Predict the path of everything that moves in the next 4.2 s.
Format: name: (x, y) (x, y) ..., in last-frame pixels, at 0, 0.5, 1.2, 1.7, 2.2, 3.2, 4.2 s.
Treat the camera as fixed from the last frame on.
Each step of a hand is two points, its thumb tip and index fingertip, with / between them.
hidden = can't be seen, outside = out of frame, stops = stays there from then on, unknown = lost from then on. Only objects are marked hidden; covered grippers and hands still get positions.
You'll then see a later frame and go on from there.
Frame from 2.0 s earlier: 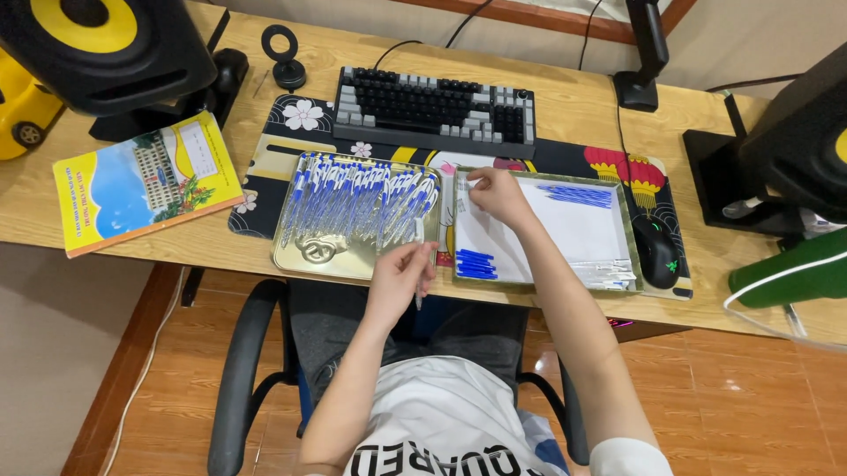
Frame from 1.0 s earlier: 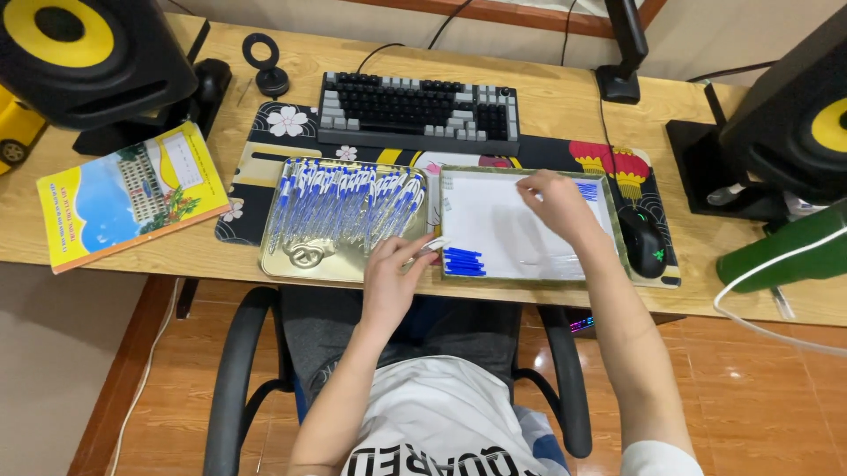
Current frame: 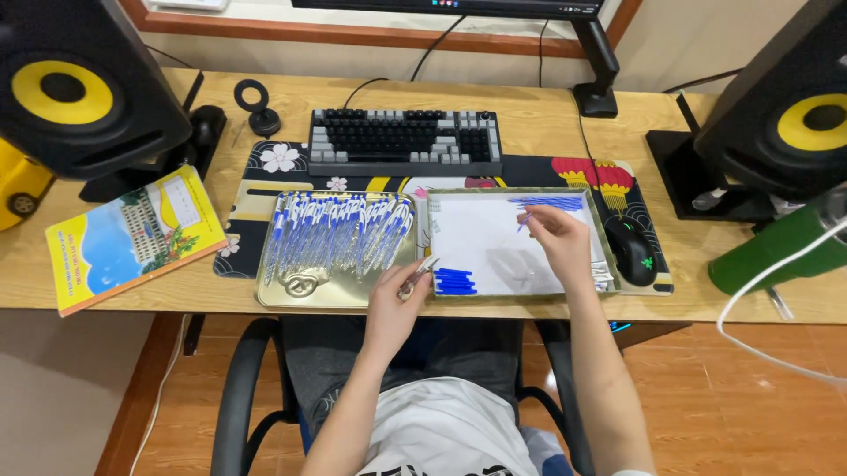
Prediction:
blue ink refill: (524, 221) (482, 241) hidden hidden hidden hidden hidden
left hand: (430, 279)/(428, 262) (434, 286)/(430, 269) (421, 284)/(418, 270) (433, 290)/(430, 278) (424, 288)/(425, 279) (429, 291)/(430, 281) (428, 280)/(405, 255)
right hand: (527, 221)/(526, 207) (472, 248)/(468, 243) (456, 275)/(455, 265) (461, 261)/(468, 247) (454, 270)/(460, 257) (465, 273)/(470, 237) (510, 270)/(496, 260)

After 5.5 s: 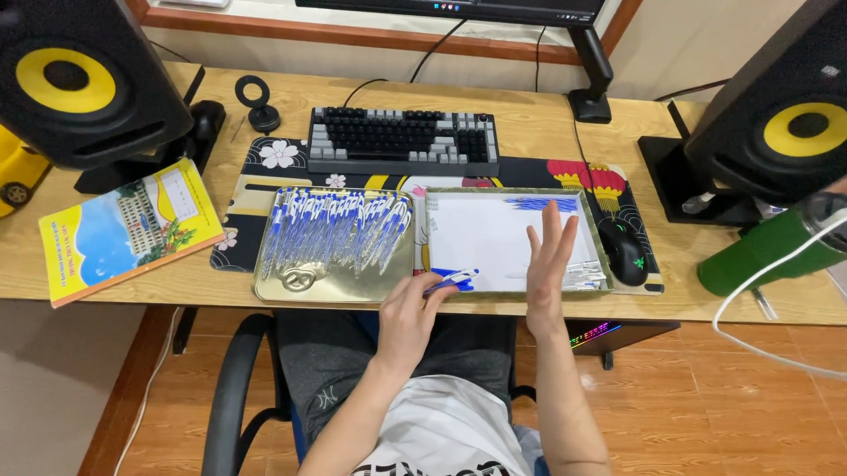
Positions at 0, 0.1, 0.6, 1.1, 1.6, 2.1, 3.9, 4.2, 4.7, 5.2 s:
clear pen barrel with white clip: hidden hidden hidden hidden (388, 289) (382, 291) (429, 295) (426, 291) (427, 284) (432, 289)
left hand: (453, 290)/(440, 281) (448, 289)/(435, 281) (373, 229)/(347, 223) (387, 237)/(385, 232) (397, 260)/(408, 259) (389, 269)/(402, 268) (446, 293)/(448, 281) (444, 290)/(445, 278) (443, 284)/(447, 274) (450, 292)/(451, 277)
right hand: (547, 297)/(573, 215) (547, 289)/(570, 214) (538, 251)/(537, 237) (537, 261)/(538, 256) (436, 274)/(427, 258) (441, 229)/(436, 216) (681, 376)/(660, 356) (655, 376)/(636, 356) (584, 441)/(545, 426) unknown

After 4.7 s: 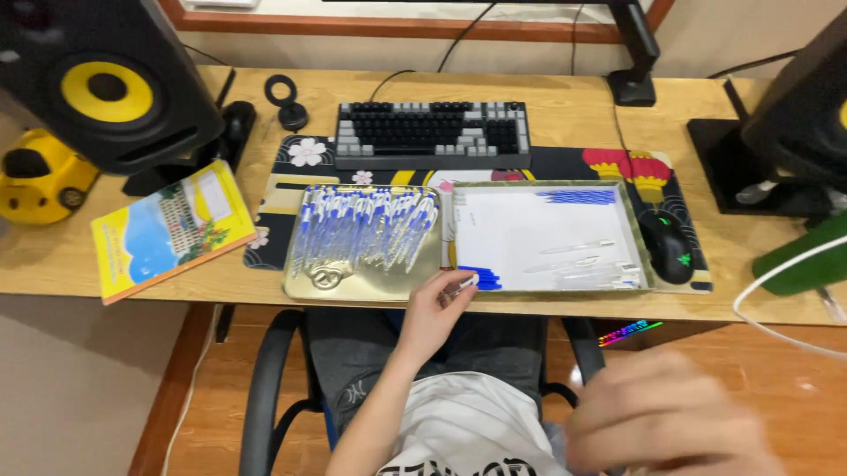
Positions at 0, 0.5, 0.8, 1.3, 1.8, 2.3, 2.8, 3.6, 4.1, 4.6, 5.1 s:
clear pen barrel with white clip: (457, 288) (462, 292) (466, 294) (457, 288) (440, 281) (444, 267) (454, 286) (453, 298) (459, 297) (439, 292) (445, 284)
blue ink refill: hidden hidden hidden hidden hidden hidden (495, 278) (479, 288) hidden hidden hidden
left hand: (474, 288)/(477, 278) (481, 296)/(481, 281) (483, 292)/(484, 279) (472, 287)/(475, 277) (437, 255)/(453, 249) (441, 262)/(456, 252) (470, 282)/(478, 275) (470, 298)/(473, 291) (473, 300)/(478, 292) (454, 288)/(463, 278) (461, 281)/(469, 263)

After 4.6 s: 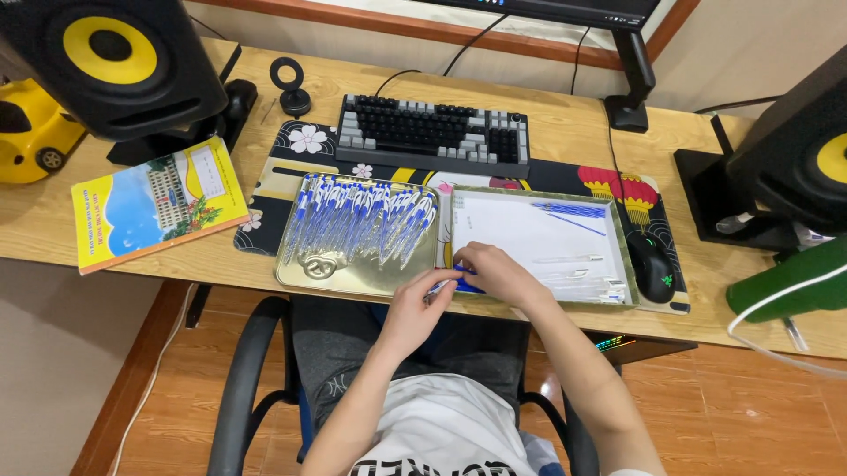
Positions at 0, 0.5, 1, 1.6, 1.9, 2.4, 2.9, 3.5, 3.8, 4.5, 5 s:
clear pen barrel with white clip: (438, 288) (444, 281) (455, 282) (460, 293) (473, 292) (468, 285) (462, 283) (479, 295) (460, 284) hidden hidden
blue pen plunger: hidden (486, 253) (491, 274) (496, 281) (506, 286) hidden hidden hidden hidden hidden hidden
left hand: (453, 285)/(463, 276) (461, 279)/(470, 262) (471, 285)/(475, 271) (474, 296)/(480, 283) (481, 300)/(490, 286) (473, 296)/(481, 276) (475, 294)/(464, 284) (489, 304)/(479, 293) (470, 292)/(459, 284) (397, 233)/(387, 234) (391, 224)/(386, 219)
right hand: (463, 277)/(457, 266) (491, 249)/(489, 237) (482, 277)/(473, 270) (482, 289)/(487, 284) (508, 282)/(504, 236) (534, 289)/(513, 230) (549, 288)/(535, 230) (514, 298)/(504, 240) (539, 280)/(522, 240) (548, 260)/(547, 233) (566, 226)/(562, 225)

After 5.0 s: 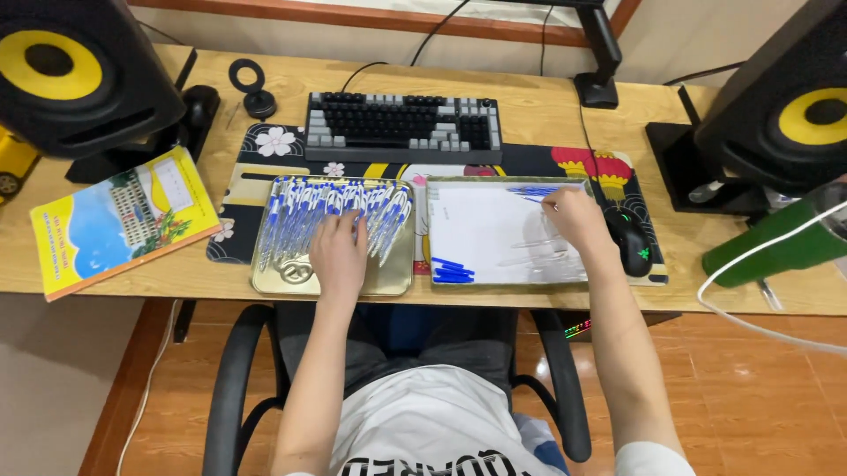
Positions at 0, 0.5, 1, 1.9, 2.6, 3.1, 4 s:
clear pen barrel with white clip: hidden hidden (378, 264) (415, 277) (415, 267) (409, 264) (413, 270)
blue ink refill: (535, 200) (535, 200) (535, 200) (535, 200) (535, 200) (503, 192) hidden
left hand: (364, 221)/(359, 217) (398, 241)/(402, 239) (379, 247)/(394, 251) (434, 268)/(438, 270) (427, 265)/(430, 255) (420, 261)/(423, 247) (427, 268)/(432, 256)
right hand: (543, 209)/(539, 208) (517, 243)/(510, 237) (451, 222)/(446, 201) (436, 263)/(433, 256) (550, 204)/(550, 197) (511, 218)/(498, 209) (447, 254)/(444, 252)

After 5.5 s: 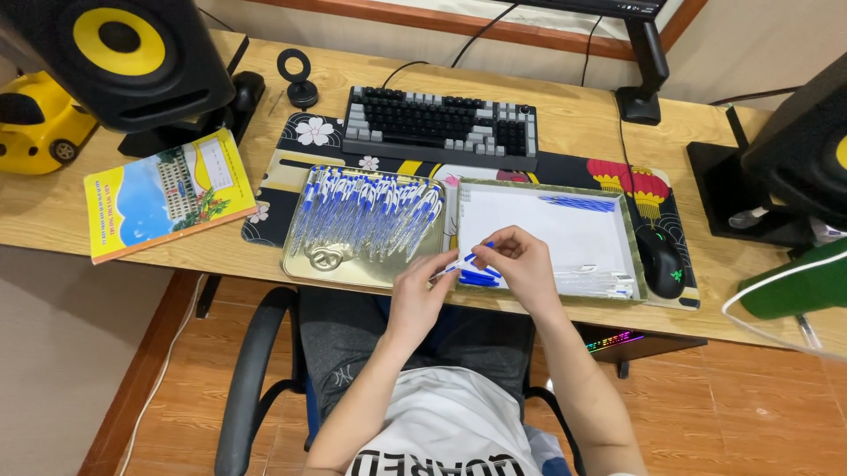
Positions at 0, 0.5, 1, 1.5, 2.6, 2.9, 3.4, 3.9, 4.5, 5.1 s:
clear pen barrel with white clip: (450, 267) (450, 268) (460, 268) (470, 269) (471, 271) (471, 277) (460, 267) hidden hidden hidden
left hand: (456, 273)/(460, 253) (456, 273)/(459, 260) (476, 280)/(479, 274) (468, 278)/(471, 263) (477, 282)/(466, 269) (486, 286)/(477, 267) (472, 275)/(461, 264) (392, 214)/(383, 216) (421, 220)/(401, 185) (463, 266)/(466, 242)
right hand: (471, 253)/(484, 247) (474, 256)/(482, 250) (477, 265)/(476, 216) (542, 265)/(529, 211) (553, 256)/(536, 209) (513, 266)/(504, 220) (543, 258)/(530, 206) (575, 244)/(559, 210) (584, 234)/(563, 216) (551, 248)/(544, 239)

